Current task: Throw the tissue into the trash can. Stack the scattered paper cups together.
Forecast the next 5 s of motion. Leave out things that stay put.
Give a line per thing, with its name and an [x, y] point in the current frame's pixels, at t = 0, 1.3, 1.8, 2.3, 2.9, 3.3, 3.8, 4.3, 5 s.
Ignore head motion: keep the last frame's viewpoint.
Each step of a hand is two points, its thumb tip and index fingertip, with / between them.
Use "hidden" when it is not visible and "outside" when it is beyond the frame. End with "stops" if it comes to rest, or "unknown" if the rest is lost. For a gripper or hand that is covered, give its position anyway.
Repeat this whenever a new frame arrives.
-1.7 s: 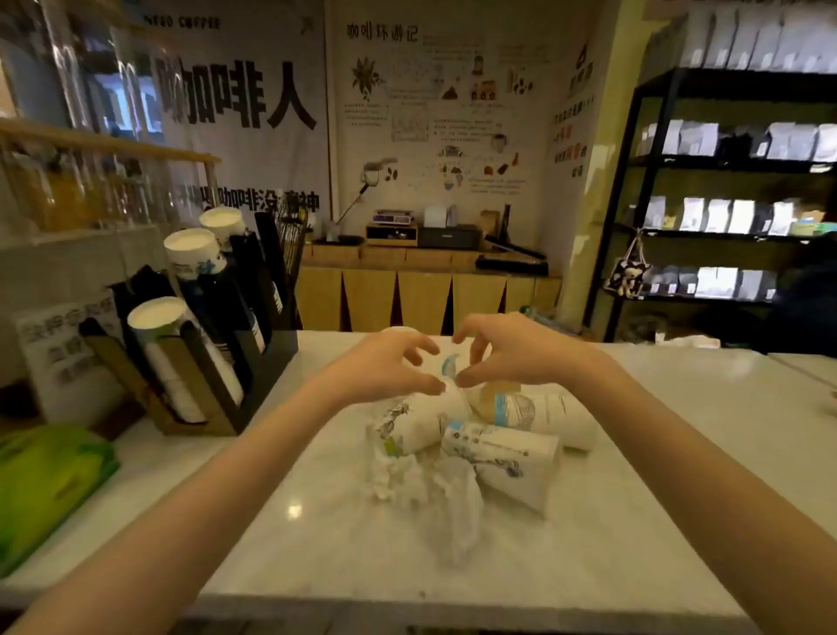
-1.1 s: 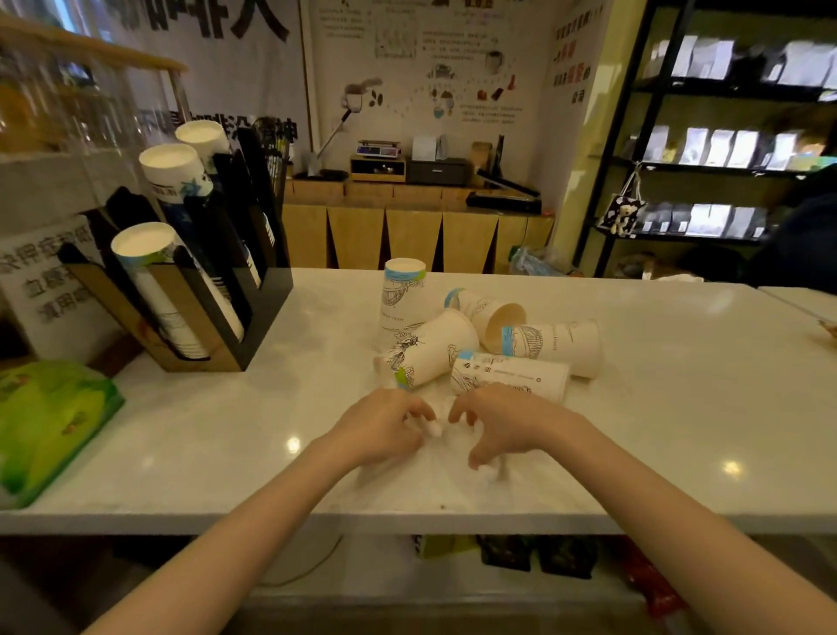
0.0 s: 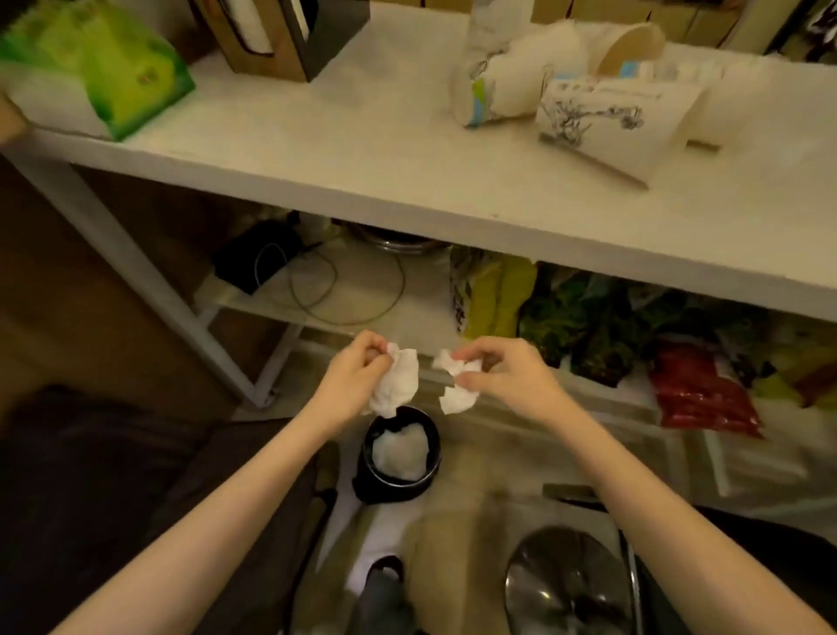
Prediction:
crumpled white tissue: [395, 380] [391, 436] hidden hidden hidden hidden hidden hidden hidden
crumpled white tissue: [458, 381] [413, 437] hidden hidden hidden hidden hidden hidden hidden
paper cup with green and blue base: [521, 76] [521, 76] [521, 76] [521, 76] [546, 55] [533, 77] [561, 62] [539, 67] [547, 45]
white paper cup with black drawing: [617, 124] [617, 124] [617, 124] [617, 124] [617, 124] [627, 84] outside outside outside
left hand: [390, 353]/[393, 357] [396, 455]/[395, 438] [421, 392]/[422, 375] [535, 204]/[537, 195] [581, 22]/outside [521, 91]/[522, 18] [565, 93]/[556, 25] [554, 91]/[545, 22] [571, 73]/outside
right hand: [454, 377]/[449, 359] [420, 456]/[419, 434] [432, 395]/[433, 376] [516, 213]/[511, 179] [642, 71]/outside [665, 93]/[699, 14] outside outside outside

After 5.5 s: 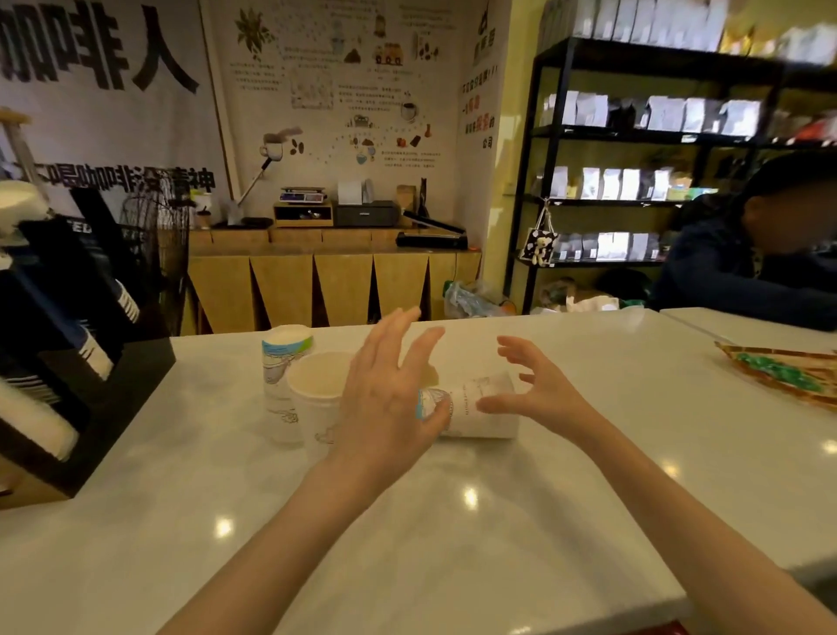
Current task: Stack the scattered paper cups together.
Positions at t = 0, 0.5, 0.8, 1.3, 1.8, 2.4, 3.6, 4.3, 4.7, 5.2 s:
paper cup with green and blue base: [322, 419] [322, 419] [322, 419] [322, 419] [322, 419] [322, 419] [339, 424] [304, 228] [282, 260] [285, 284]
paper cup with blue base: [395, 382] [395, 382] [395, 359] [453, 327] [335, 260] [325, 369] hidden hidden hidden hidden
paper cup with blue base: [468, 407] [491, 393] [505, 366] [532, 328] [453, 264] [321, 262] [331, 343] hidden hidden hidden
left hand: [448, 397]/[438, 322] [406, 405]/[444, 348] [408, 414]/[437, 352] [460, 368]/[448, 280] [341, 242]/[279, 163] [365, 385]/[328, 324] [349, 389]/[323, 336] [251, 264]/[225, 237] [296, 320]/[250, 282] [307, 338]/[259, 322]
right hand: [471, 403]/[492, 338] [494, 423]/[479, 367] [493, 379]/[489, 336] [502, 304]/[510, 282] [461, 235]/[461, 220] [344, 237]/[384, 184] [336, 457]/[325, 388] [325, 244]/[341, 165] [274, 235]/[292, 162] [266, 256]/[278, 199]

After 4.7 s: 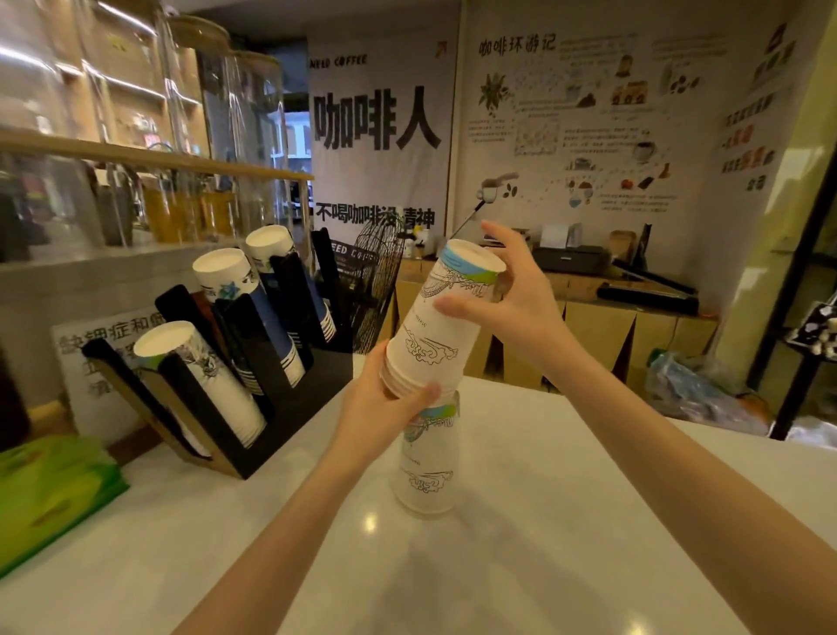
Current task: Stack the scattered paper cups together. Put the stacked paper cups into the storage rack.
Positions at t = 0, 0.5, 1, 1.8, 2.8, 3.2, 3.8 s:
paper cup with green and blue base: [442, 321] [442, 344] [426, 420] [418, 424] [125, 210] [99, 281] [138, 347]
paper cup with green and blue base: [429, 458] [429, 458] [429, 458] [427, 511] hidden hidden hidden
left hand: [442, 387]/[409, 335] [451, 409]/[412, 374] [434, 476]/[400, 444] [437, 486]/[400, 433] [125, 297]/[116, 231] [146, 350]/[147, 302] [148, 330]/[140, 282]
right hand: [437, 295]/[475, 218] [426, 315]/[456, 254] [406, 395]/[432, 340] [416, 481]/[433, 428] [110, 285]/[160, 245] [112, 315]/[127, 277] [220, 352]/[194, 358]

